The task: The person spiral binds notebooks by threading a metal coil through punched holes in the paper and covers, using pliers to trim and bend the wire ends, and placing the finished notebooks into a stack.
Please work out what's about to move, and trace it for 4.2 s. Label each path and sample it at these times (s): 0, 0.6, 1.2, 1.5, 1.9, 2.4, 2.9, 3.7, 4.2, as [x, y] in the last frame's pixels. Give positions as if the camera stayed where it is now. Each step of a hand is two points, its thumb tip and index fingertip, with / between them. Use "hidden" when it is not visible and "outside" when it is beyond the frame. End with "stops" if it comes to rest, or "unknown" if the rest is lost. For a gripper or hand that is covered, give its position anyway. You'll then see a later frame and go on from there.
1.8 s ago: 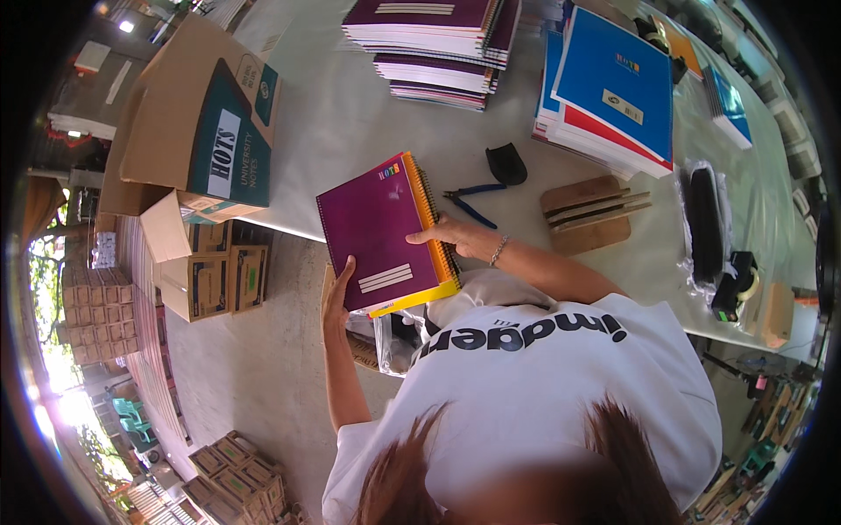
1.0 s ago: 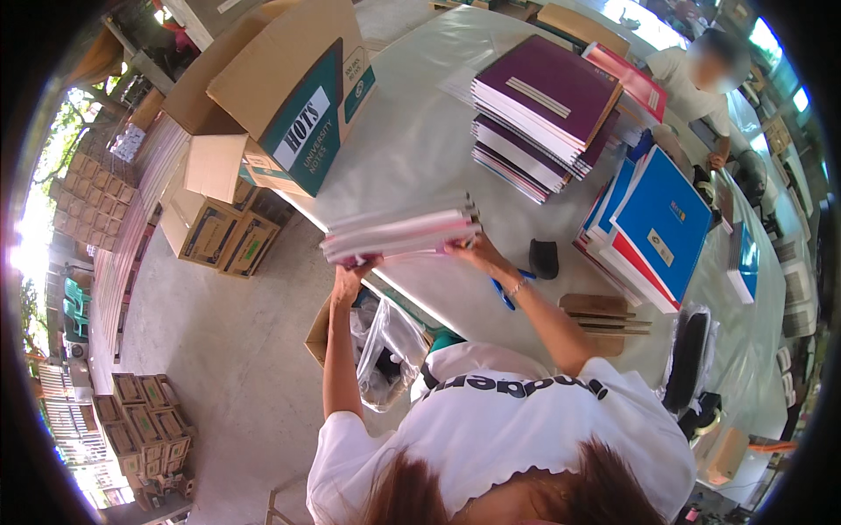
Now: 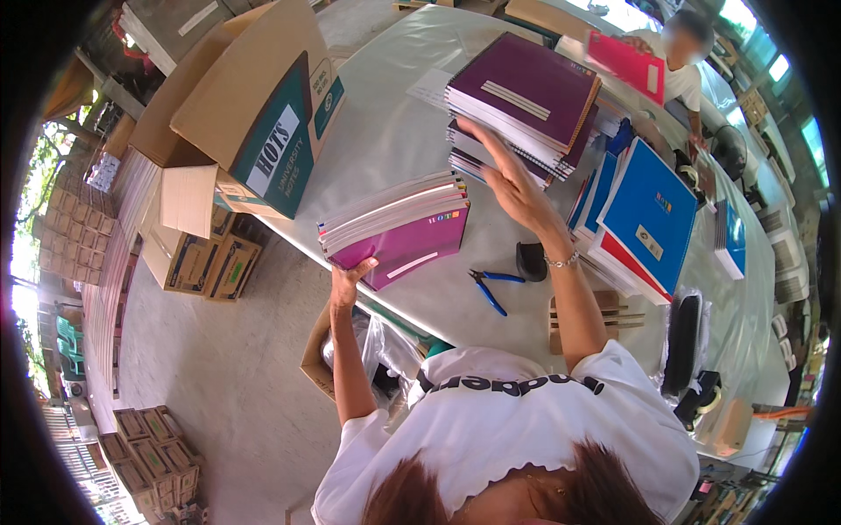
bunch of spiral notebooks with purple top cover: [397, 232] [393, 245] [387, 245] [408, 230] [500, 64] [535, 67] [595, 101] stops
blue-handled pliers: [489, 285] [489, 285] [489, 285] [489, 285] [489, 285] [489, 285] [489, 285] [493, 282] [638, 341]
slotted wooden notebook holder: [598, 320] [598, 320] [598, 320] [598, 320] [598, 320] [598, 320] [598, 320] [598, 336] [604, 344]
left hand: [376, 261]/[359, 236] [382, 276]/[368, 256] [387, 281]/[368, 254] [365, 277]/[347, 246] outside [506, 20]/[494, 8] [538, 108]/[544, 77] [483, 300]/[489, 289] [638, 342]/[647, 330]
right hand: [475, 177]/[463, 128] [405, 242]/[389, 193] [423, 244]/[393, 201] [462, 232]/[441, 177] [598, 86]/[573, 82] [591, 82]/[583, 93] [675, 192]/[656, 171] [605, 345]/[617, 327] [654, 352]/[644, 338]

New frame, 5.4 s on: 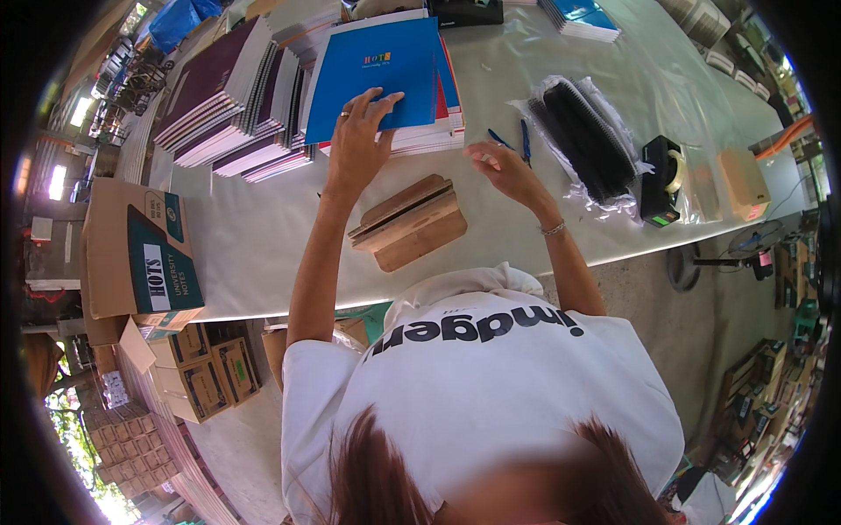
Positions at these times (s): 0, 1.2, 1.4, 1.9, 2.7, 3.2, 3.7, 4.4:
slotted wooden notebook holder: [409, 220] [409, 220] [409, 220] [409, 220] [409, 220] [409, 220] [409, 220] [380, 228]
light blue notebook: [374, 75] [378, 68] [379, 69] [377, 70] [448, 84] [502, 157] [467, 166] [363, 232]
left hand: [387, 127]/[397, 94] [387, 115]/[388, 92] [389, 118]/[390, 93] [390, 114]/[397, 85] [321, 50]/[320, 9] [448, 170]/[447, 139] [402, 182]/[388, 151] [298, 247]/[287, 218]
right hand: [476, 163]/[469, 153] [485, 202]/[482, 191] [483, 203]/[481, 193] [478, 205]/[476, 194] [493, 130]/[493, 104] [505, 176]/[510, 156] [497, 186]/[498, 174] [604, 168]/[617, 157]

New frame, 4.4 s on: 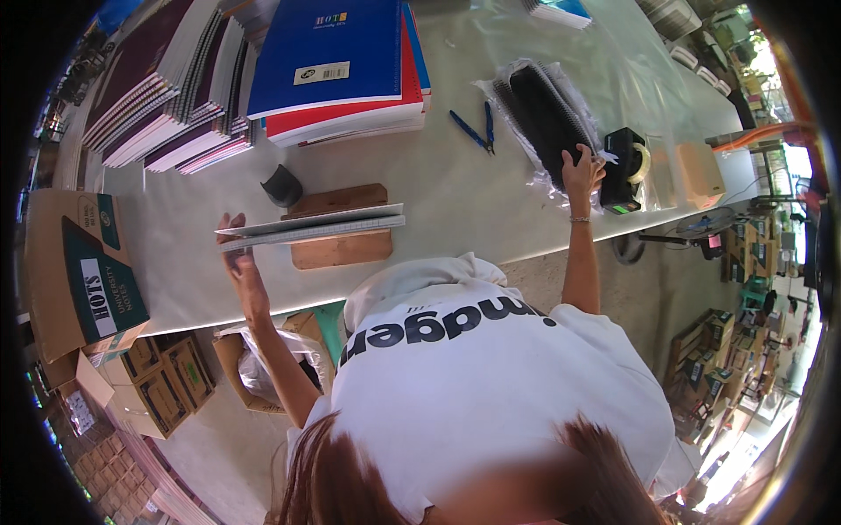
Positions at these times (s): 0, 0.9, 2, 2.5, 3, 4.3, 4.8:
slotted wooden notebook holder: [339, 227] [310, 249] stops
black metal spiral coil: hidden hidden [452, 178] [450, 183] [455, 185] [466, 194] [443, 227]
left hand: [245, 251]/[229, 216] [257, 260]/[225, 240] [409, 202]/[381, 193] [410, 204]/[382, 192] [407, 212]/[383, 195] [402, 203]/[387, 189] [407, 235]/[403, 218]
right hand: [565, 154]/[579, 143] [627, 143]/[631, 136] [428, 192]/[423, 178] [426, 197]/[415, 184] [428, 205]/[416, 195] [422, 199]/[419, 193] [389, 187]/[384, 184]

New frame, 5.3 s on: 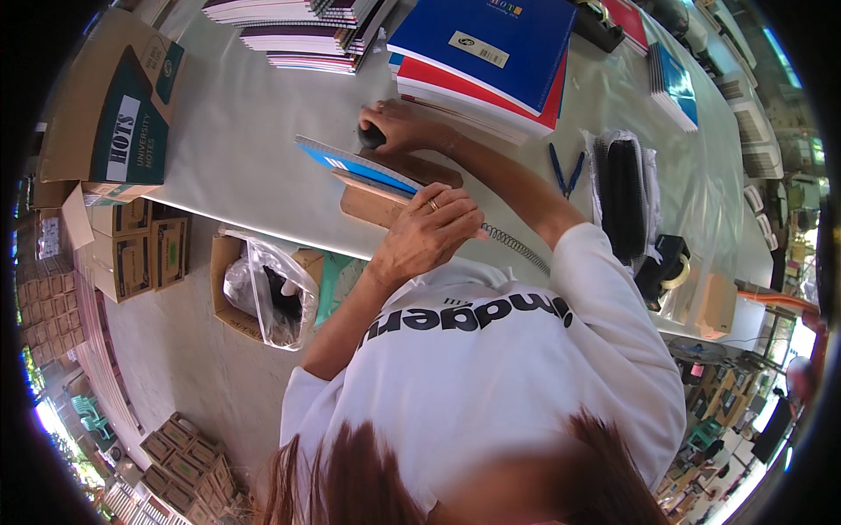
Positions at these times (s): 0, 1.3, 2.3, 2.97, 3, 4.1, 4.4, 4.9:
curved black rubber pad: [372, 134] [513, 172] [520, 202] [479, 186] [478, 189] [450, 179] [436, 177] [452, 185]
light blue notebook: [378, 176] [382, 182] [401, 179] [399, 176] [398, 175] [400, 176] [393, 180] [402, 178]
black metal spiral coil: [513, 244] [517, 232] [498, 224] [489, 213] [490, 212] [496, 219] [476, 216] [477, 212]
left hand: [472, 236]/[483, 218] [469, 219]/[458, 192] [447, 209]/[430, 181] [445, 207]/[425, 182] [446, 207]/[426, 182] [426, 195]/[399, 162] [422, 193]/[395, 156] [422, 191]/[394, 151]
right hand: [380, 160]/[368, 131] [519, 180]/[508, 158] [525, 192]/[492, 193] [470, 193]/[481, 188] [478, 189]/[482, 188] [459, 171]/[469, 175] [450, 179]/[463, 175] [445, 149]/[446, 163]

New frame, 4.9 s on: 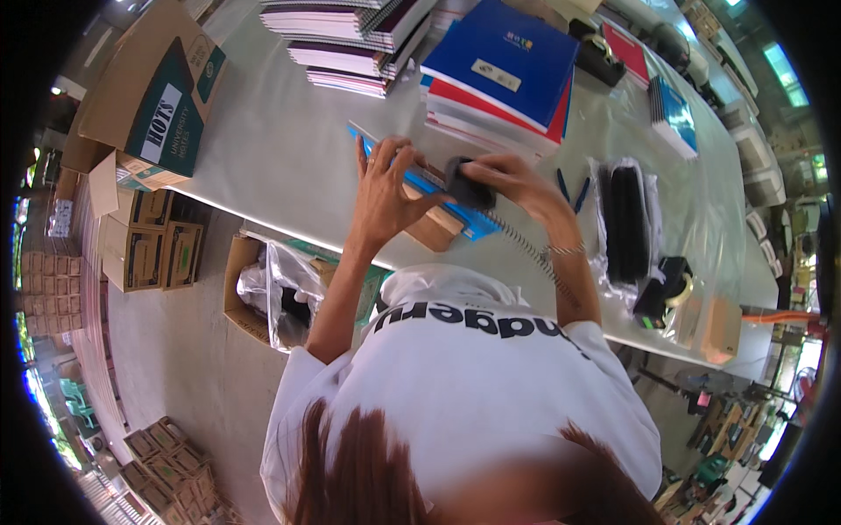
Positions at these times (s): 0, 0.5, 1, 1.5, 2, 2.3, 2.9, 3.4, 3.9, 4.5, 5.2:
blue-handled pliers: [573, 194] [573, 194] [573, 194] [573, 194] [573, 194] [573, 194] [573, 194] [573, 194] [574, 191] [582, 207] [395, 227]
curved black rubber pad: [468, 184] [450, 161] [442, 148] [421, 154] [432, 123] [416, 127] [395, 133] [359, 136] [429, 163] stops
light blue notebook: [423, 184] [430, 186] [427, 188] [418, 181] [424, 184] [429, 184] [430, 184] [411, 192] [473, 193] [472, 199] [455, 195]
black metal spiral coil: [489, 218] [472, 195] [458, 193] [457, 209] [456, 186] [458, 182] [450, 179] [420, 198] [475, 179] [480, 192] [481, 192]
left hand: [440, 198]/[417, 159] [432, 186]/[403, 138] [404, 168]/[366, 119] [390, 157]/[366, 110] [378, 150]/[359, 115] [375, 143]/[358, 107] [365, 143]/[351, 107] [358, 149]/[342, 110] [387, 188]/[370, 174] [392, 197]/[389, 184] [400, 201]/[403, 190]
right hand: [461, 160]/[462, 176] [439, 143]/[445, 148] [433, 130]/[440, 152] [428, 133]/[440, 139] [439, 111]/[425, 135] [421, 119]/[421, 135] [404, 117]/[404, 129] [369, 127]/[379, 137] [564, 203]/[571, 185] [580, 215]/[581, 210] [388, 259]/[414, 223]

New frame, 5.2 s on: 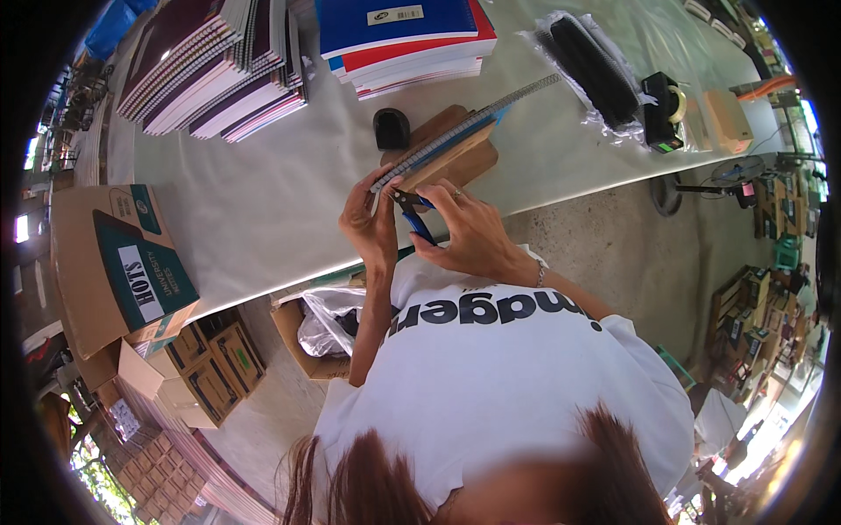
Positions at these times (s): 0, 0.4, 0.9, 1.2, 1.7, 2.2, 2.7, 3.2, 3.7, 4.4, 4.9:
blue-handled pliers: [413, 210] [409, 216] [476, 186] [559, 136] [565, 141] [572, 138] [572, 138] [572, 138] [572, 138] [572, 138] hidden
light blue notebook: [444, 144] [444, 142] [442, 140] [390, 150] [256, 237] [254, 224] stops
black metal spiral coil: [463, 126] [459, 121] [455, 123] [386, 115] [218, 258] [229, 251] stops
dark blue notebook: [394, 21] [394, 21] [394, 21] [394, 21] [394, 21] [394, 21] outside outside outside outside outside
left hand: [392, 180]/[388, 169] [389, 184]/[386, 169] [388, 186]/[384, 170] [302, 213]/[292, 203] [234, 293]/[223, 310] [300, 165]/[257, 160] [444, 42]/[442, 20] [438, 35]/[441, 22] [439, 37]/[439, 20] [409, 5]/outside outside
right hand: [419, 237]/[421, 191] [419, 233]/[416, 195] [477, 204]/[471, 167] [553, 144]/[558, 125] [556, 119]/[557, 106] [569, 252]/[565, 260] [571, 277]/[568, 283] [586, 221]/[581, 221] [524, 100]/[513, 97] [508, 81]/[498, 77] [539, 47]/[531, 10]

